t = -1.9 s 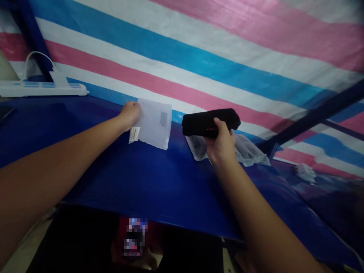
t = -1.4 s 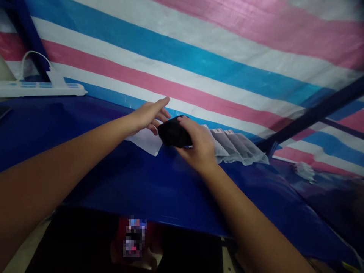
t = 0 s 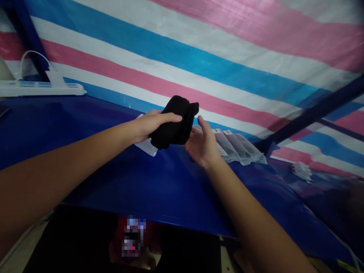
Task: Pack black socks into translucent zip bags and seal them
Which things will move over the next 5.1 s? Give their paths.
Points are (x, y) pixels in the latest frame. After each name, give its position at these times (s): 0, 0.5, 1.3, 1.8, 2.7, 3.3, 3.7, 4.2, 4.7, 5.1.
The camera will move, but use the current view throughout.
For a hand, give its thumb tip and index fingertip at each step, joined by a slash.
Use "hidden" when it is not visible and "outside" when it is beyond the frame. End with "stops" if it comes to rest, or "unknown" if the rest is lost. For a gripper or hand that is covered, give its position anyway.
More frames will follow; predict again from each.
folded black socks: (174, 123) (180, 131) (186, 135) (187, 134) (185, 133) (194, 126) (189, 130) (187, 130) (187, 130) (192, 126)
translucent zip bag: (146, 137) (146, 137) (144, 133) (152, 129) (166, 124) (167, 123) (157, 127) (157, 122) stops
left hand: (181, 118)/(181, 122) (186, 137)/(181, 120) (166, 146)/(158, 136) (164, 131)/(167, 123) (167, 127)/(172, 123) (165, 131)/(169, 127) (169, 126)/(171, 124) (171, 124)/(174, 121) (175, 128)/(179, 126) (173, 124)/(173, 123)
right hand: (199, 116)/(181, 118) (179, 126)/(169, 123) (187, 124)/(179, 129) (189, 122)/(181, 126) (188, 122)/(180, 123) (204, 115)/(190, 114) (193, 119)/(185, 121) (189, 120)/(181, 121) (189, 121)/(181, 122) (192, 119)/(186, 116)

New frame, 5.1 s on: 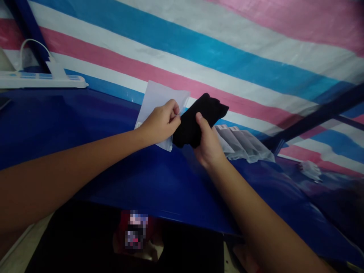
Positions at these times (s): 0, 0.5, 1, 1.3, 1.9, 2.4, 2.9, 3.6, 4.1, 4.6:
folded black socks: (198, 121) (192, 124) (190, 130) (187, 132) (186, 136) (189, 139) (187, 140) (185, 138) (188, 145) (186, 138)
translucent zip bag: (161, 112) (165, 113) (162, 115) (162, 118) (164, 105) (170, 104) (177, 108) (173, 119) (178, 123) (180, 125)
left hand: (178, 118)/(179, 117) (172, 113)/(172, 112) (171, 108)/(173, 106) (167, 112)/(174, 108) (179, 108)/(183, 105) (182, 120)/(191, 118) (180, 124)/(193, 119) (169, 137)/(166, 139) (175, 141)/(171, 143) (174, 141)/(173, 142)
right hand: (200, 112)/(192, 110) (195, 115)/(185, 115) (182, 128)/(187, 121) (181, 130)/(183, 125) (177, 140)/(181, 125) (185, 126)/(182, 122) (185, 126)/(183, 120) (185, 126)/(183, 124) (184, 133)/(181, 128) (187, 124)/(185, 125)

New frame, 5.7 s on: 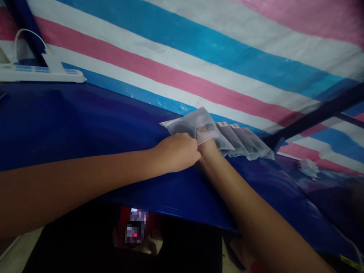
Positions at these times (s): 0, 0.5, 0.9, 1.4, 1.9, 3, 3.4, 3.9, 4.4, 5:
folded black socks: hidden (183, 126) (172, 132) (170, 121) (172, 114) (175, 131) (166, 123) (170, 126) (173, 122) (170, 119)
translucent zip bag: (192, 127) (188, 125) (178, 128) (177, 120) (179, 114) (176, 126) (169, 118) (172, 121) (174, 118) (172, 115)
left hand: (195, 153)/(188, 157) (188, 142)/(181, 146) (176, 108)/(168, 114) (181, 118)/(175, 107) (185, 114)/(176, 98) (165, 105)/(160, 104) (161, 92)/(156, 94) (164, 107)/(158, 117) (159, 107)/(156, 109) (154, 97)/(150, 98)

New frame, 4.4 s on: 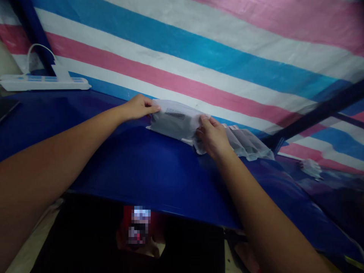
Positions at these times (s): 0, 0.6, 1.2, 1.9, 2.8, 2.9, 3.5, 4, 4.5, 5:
folded black socks: (173, 125) (170, 122) (157, 124) (169, 126) (173, 126) (173, 126) (180, 140) (174, 137) (162, 138) (152, 128)
translucent zip bag: (174, 121) (172, 118) (156, 118) (171, 123) (175, 122) (175, 122) (181, 133) (176, 131) (163, 133) (157, 122)
left hand: (160, 110)/(157, 113) (155, 102)/(150, 102) (188, 121)/(192, 119) (166, 105)/(166, 105) (157, 101)/(155, 102) (157, 102)/(155, 103) (164, 117)/(157, 118) (167, 124)/(164, 121) (160, 124)/(152, 125) (155, 119)/(148, 122)
right hand: (201, 115)/(198, 119) (199, 116)/(196, 118) (184, 123)/(178, 127) unknown

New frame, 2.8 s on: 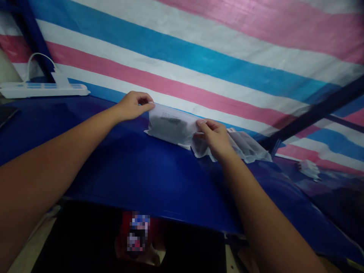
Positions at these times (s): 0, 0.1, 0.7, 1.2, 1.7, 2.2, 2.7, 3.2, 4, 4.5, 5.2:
folded black socks: (171, 130) (171, 130) (177, 144) (172, 140) (160, 142) (150, 132) (165, 135) (171, 136) (154, 111) (165, 126) (162, 126)
translucent zip bag: (172, 126) (172, 126) (178, 137) (173, 135) (161, 137) (155, 126) (164, 131) (168, 130) (148, 103) (159, 120) (160, 120)
left hand: (154, 106)/(152, 107) (154, 106)/(153, 108) (162, 122)/(155, 123) (165, 129)/(162, 125) (158, 128)/(150, 129) (153, 123)/(146, 127) (163, 128)/(156, 129) (167, 124)/(166, 126) (153, 97)/(150, 101) (168, 119)/(168, 125) (170, 123)/(170, 134)
right hand: (197, 120)/(195, 126) (198, 120)/(196, 124) (203, 118)/(201, 123) (200, 118)/(196, 122) (191, 122)/(187, 122) (185, 127)/(185, 125) (181, 131)/(179, 128) (178, 132)/(177, 128) (177, 133)/(176, 128) (177, 132)/(174, 132) (186, 125)/(183, 133)

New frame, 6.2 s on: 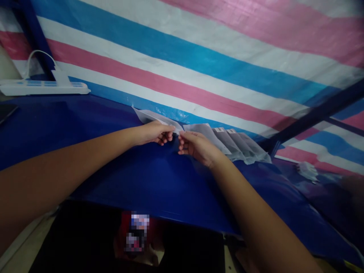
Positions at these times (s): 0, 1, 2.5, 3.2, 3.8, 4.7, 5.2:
folded black socks: (156, 122) (156, 122) (171, 127) (172, 126) (178, 126) (177, 136) (178, 135)
translucent zip bag: (158, 120) (158, 121) (172, 123) (173, 123) (174, 123) (180, 133) (180, 133)
left hand: (178, 128)/(172, 138) (180, 125)/(172, 140) (150, 103)/(144, 105) (152, 105)/(146, 107) (163, 105)/(156, 107) (185, 117)/(179, 128) (182, 118)/(178, 126)
right hand: (178, 132)/(180, 140) (177, 132)/(179, 140) (197, 128)/(202, 132) (202, 120)/(199, 128) (182, 130)/(181, 123) (187, 127)/(184, 123) (187, 125)/(183, 122)

